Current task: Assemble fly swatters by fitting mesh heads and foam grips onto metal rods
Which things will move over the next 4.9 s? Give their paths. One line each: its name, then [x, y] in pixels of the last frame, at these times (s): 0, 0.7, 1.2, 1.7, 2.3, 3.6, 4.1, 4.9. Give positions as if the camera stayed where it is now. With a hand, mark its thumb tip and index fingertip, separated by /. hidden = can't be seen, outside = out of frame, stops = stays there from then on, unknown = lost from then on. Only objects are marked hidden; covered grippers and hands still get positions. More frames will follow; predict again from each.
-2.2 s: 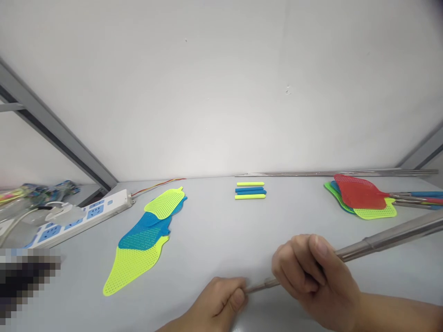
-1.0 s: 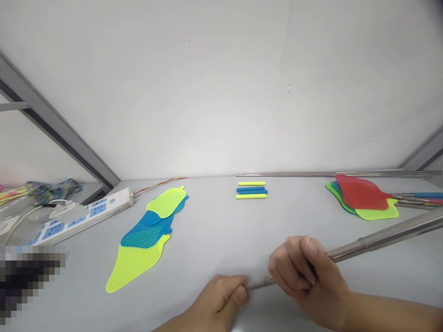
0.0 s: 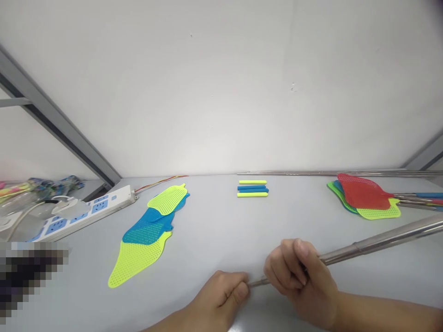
silver telescopic metal rod: [344, 254] [329, 239] [317, 232] [290, 217] [297, 208] [295, 207] [291, 207] [332, 209]
left hand: [251, 283]/[237, 307] [251, 280]/[235, 304] [251, 279]/[238, 305] [242, 256]/[251, 290] [240, 252]/[238, 276] [242, 254]/[241, 279] [242, 255]/[239, 280] [259, 211]/[265, 216]
right hand: [295, 241]/[302, 278] [281, 233]/[288, 268] [271, 231]/[279, 264] [266, 211]/[275, 238] [272, 202]/[277, 223] [270, 206]/[270, 222] [275, 200]/[276, 207] [304, 194]/[304, 206]

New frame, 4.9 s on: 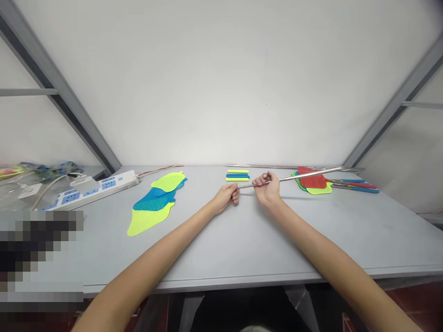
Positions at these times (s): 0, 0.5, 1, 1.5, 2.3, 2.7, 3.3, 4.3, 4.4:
silver telescopic metal rod: [284, 180] [282, 191] [282, 190] [282, 188] [283, 193] [283, 191] [284, 189] [293, 177] [293, 178]
left hand: [241, 185]/[245, 189] [247, 190]/[247, 190] [249, 195]/[247, 196] [249, 200]/[246, 200] [252, 204]/[246, 206] [253, 205]/[248, 208] [256, 200]/[250, 213] [263, 201]/[257, 213] [263, 202]/[257, 214]
right hand: [269, 172]/[268, 178] [273, 183]/[276, 189] [272, 182]/[275, 188] [273, 180]/[275, 187] [273, 184]/[277, 195] [272, 182]/[276, 195] [270, 182]/[274, 196] [279, 171]/[284, 185] [278, 172]/[283, 186]

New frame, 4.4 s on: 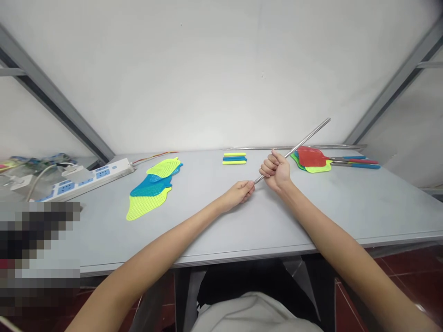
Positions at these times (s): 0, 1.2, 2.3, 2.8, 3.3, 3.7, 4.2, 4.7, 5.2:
silver telescopic metal rod: [288, 155] [289, 156] [274, 164] [263, 164] [245, 171] [238, 167] [226, 171] [232, 180] [230, 189]
left hand: [257, 182]/[251, 194] [253, 176]/[251, 189] [241, 168]/[240, 175] [224, 155]/[225, 162] [218, 152]/[232, 154] [208, 153]/[221, 150] [193, 156]/[201, 155] [202, 157]/[209, 155] [199, 157]/[206, 156]
right hand: [273, 150]/[278, 165] [273, 150]/[278, 164] [294, 149]/[296, 152] [302, 156]/[299, 153] [286, 164]/[285, 162] [275, 160]/[271, 160] [264, 163]/[255, 175] [256, 170]/[247, 188] [244, 179]/[231, 196]

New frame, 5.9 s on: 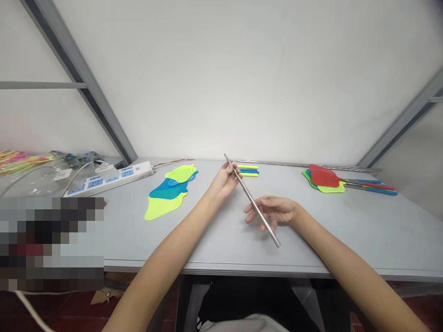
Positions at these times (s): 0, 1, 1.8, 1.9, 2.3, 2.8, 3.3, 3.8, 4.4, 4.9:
silver telescopic metal rod: [251, 199] [238, 184] [236, 190] [237, 190] [237, 191] [237, 189] [238, 190] [239, 190] stops
left hand: [233, 166]/[233, 161] [208, 152]/[209, 161] [206, 160]/[209, 174] [206, 161]/[210, 175] [210, 162]/[217, 166] [211, 162]/[217, 170] [218, 166]/[215, 178] [220, 167]/[217, 179] [222, 169]/[219, 181] [224, 170]/[221, 182]
right hand: [259, 202]/[248, 212] [256, 195]/[261, 202] [256, 201]/[262, 207] [256, 201]/[262, 207] stops

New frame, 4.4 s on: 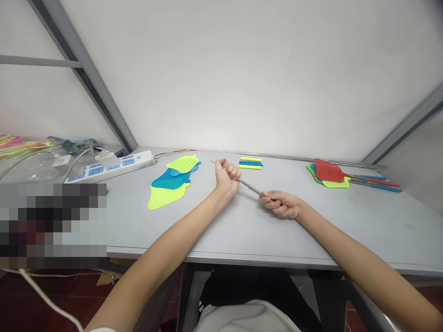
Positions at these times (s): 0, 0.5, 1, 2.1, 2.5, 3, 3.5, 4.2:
silver telescopic metal rod: [244, 184] [245, 184] [247, 186] [249, 188] stops
left hand: [227, 159]/[223, 171] [229, 161]/[225, 173] [230, 162]/[226, 174] [234, 167]/[231, 178] [235, 168]/[232, 179] stops

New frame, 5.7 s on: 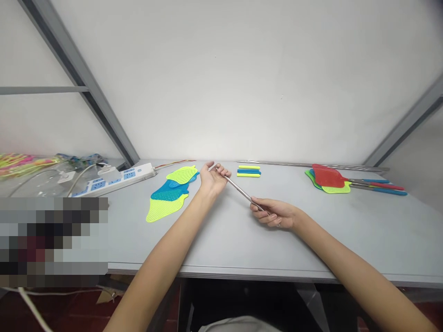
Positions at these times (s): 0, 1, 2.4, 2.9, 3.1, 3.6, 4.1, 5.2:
silver telescopic metal rod: [240, 190] [235, 193] [245, 199] [247, 199] [247, 199] [248, 201] [250, 202] [255, 201]
left hand: [215, 162]/[215, 167] [208, 160]/[210, 164] [215, 166]/[222, 173] [220, 169]/[227, 170] [221, 170]/[229, 170] [222, 172]/[229, 176] [224, 173]/[231, 182] [240, 176]/[247, 182]

